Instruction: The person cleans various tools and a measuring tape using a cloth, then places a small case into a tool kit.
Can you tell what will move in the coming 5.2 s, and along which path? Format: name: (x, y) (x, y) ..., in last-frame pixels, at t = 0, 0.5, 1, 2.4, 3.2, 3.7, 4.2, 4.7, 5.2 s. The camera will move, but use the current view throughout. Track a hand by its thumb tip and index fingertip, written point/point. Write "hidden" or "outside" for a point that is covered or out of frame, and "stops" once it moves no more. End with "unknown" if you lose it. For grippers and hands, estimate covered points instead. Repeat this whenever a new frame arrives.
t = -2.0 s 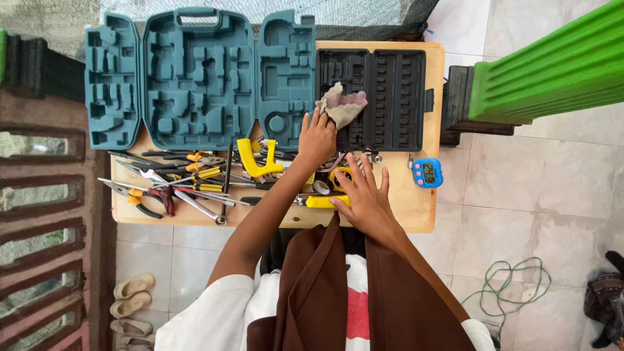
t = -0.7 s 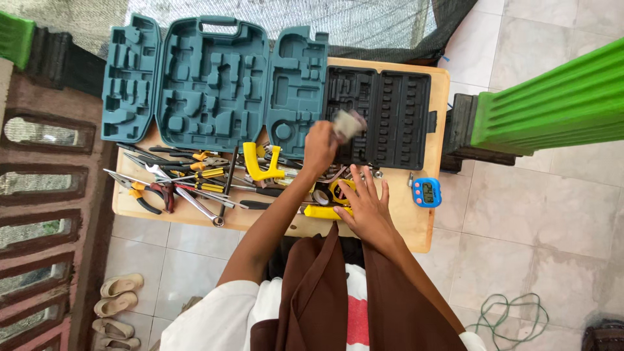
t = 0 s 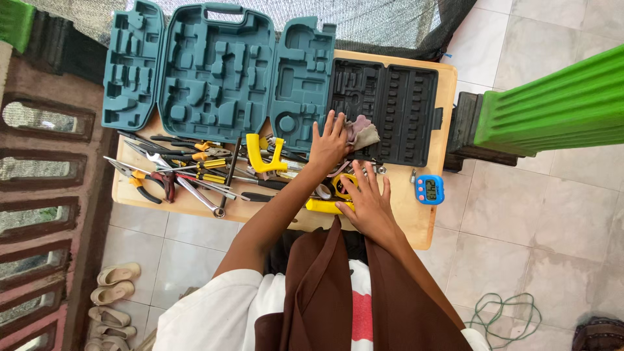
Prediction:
grey and pink cloth: (362, 133) (361, 132) (366, 133) (362, 135) (367, 140) (359, 117) (354, 124) (357, 94) (356, 92)
left hand: (349, 148)/(343, 127) (352, 145)/(342, 137) (360, 148)/(350, 124) (349, 155)/(348, 140) (352, 155)/(358, 141) (354, 148)/(351, 113) (352, 142)/(349, 132) (356, 131)/(350, 99) (353, 131)/(350, 95)

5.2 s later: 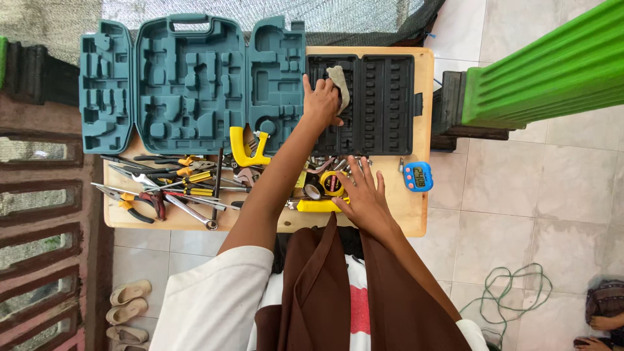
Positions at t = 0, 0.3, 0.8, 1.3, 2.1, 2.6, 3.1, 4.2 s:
grey and pink cloth: (337, 87) (335, 88) (290, 64) (298, 82) (299, 93) (278, 89) (287, 86) (292, 93)
left hand: (339, 127)/(331, 91) (337, 126)/(329, 92) (300, 88)/(283, 64) (315, 131)/(297, 91) (311, 118)/(295, 98) (295, 114)/(283, 97) (298, 113)/(289, 93) (298, 115)/(287, 103)

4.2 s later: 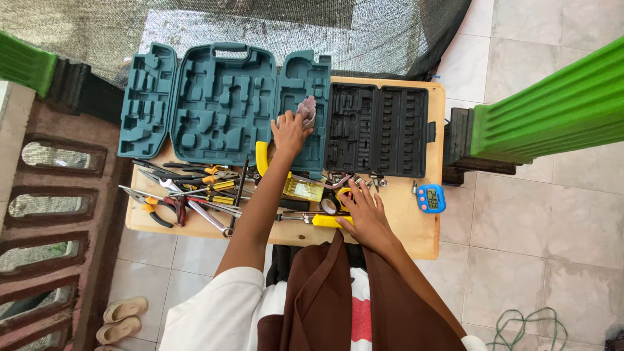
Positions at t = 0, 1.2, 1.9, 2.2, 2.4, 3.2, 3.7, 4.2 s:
grey and pink cloth: (306, 111) (294, 108) (290, 97) (291, 103) (291, 107) (288, 121) (284, 146) (296, 148)
left hand: (310, 131)/(300, 120) (305, 141)/(289, 109) (303, 135)/(283, 108) (312, 121)/(286, 96) (302, 127)/(283, 112) (303, 186)/(286, 162) (307, 189)/(289, 169) (299, 185)/(287, 162)
right hand: (338, 220)/(342, 195) (339, 217)/(342, 192) (341, 218)/(345, 191) (341, 217)/(344, 193) (338, 217)/(341, 192) (296, 138)/(289, 127) (294, 156)/(290, 149) (302, 160)/(298, 154)

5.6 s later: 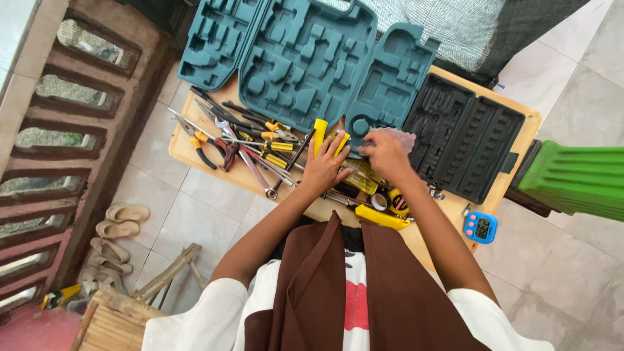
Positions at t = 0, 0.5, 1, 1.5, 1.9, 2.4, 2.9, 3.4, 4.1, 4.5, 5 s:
grey and pink cloth: (397, 139) (400, 141) (381, 116) (387, 122) (369, 121) (390, 110) (364, 144) (365, 141) (366, 137) (364, 137) (361, 140)
right hand: (373, 152)/(364, 150) (369, 146)/(365, 141) (354, 135)/(351, 132) (362, 140)/(353, 134) (365, 126)/(361, 125) (356, 125)/(352, 120) (368, 136)/(363, 132) (353, 118)/(356, 113) (362, 121)/(359, 118) stops

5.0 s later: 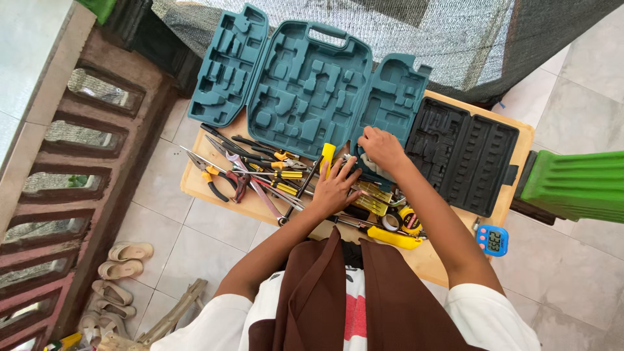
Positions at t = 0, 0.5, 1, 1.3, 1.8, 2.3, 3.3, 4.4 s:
grey and pink cloth: (369, 162) (372, 166) (373, 166) (390, 171) (366, 180) (378, 146) (374, 152) (368, 91)
right hand: (367, 146)/(365, 143) (377, 151)/(378, 147) (378, 156)/(376, 147) (389, 150)/(390, 145) (365, 168)/(367, 164) (371, 116)/(371, 107) (371, 128)/(368, 124) (347, 106)/(341, 84)

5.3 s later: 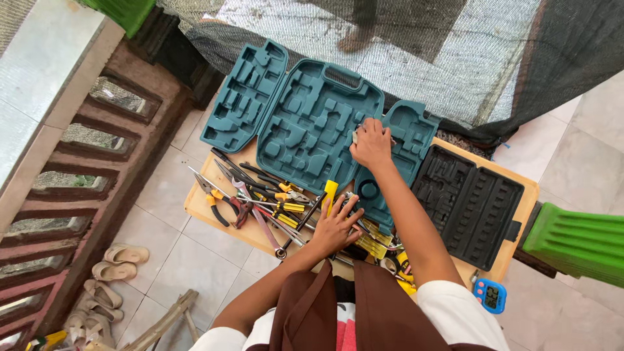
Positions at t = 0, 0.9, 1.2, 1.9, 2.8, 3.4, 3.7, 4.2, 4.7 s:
grey and pink cloth: (369, 136) (396, 148) (395, 164) (386, 159) (392, 200) (385, 210) (395, 202) (390, 205) (418, 195)
right hand: (356, 145)/(359, 133) (395, 161)/(391, 155) (394, 176)/(388, 163) (393, 173)/(381, 161) (377, 211)/(377, 198) (373, 213)/(367, 201) (388, 209)/(384, 204) (389, 214)/(384, 211) (406, 213)/(408, 198)

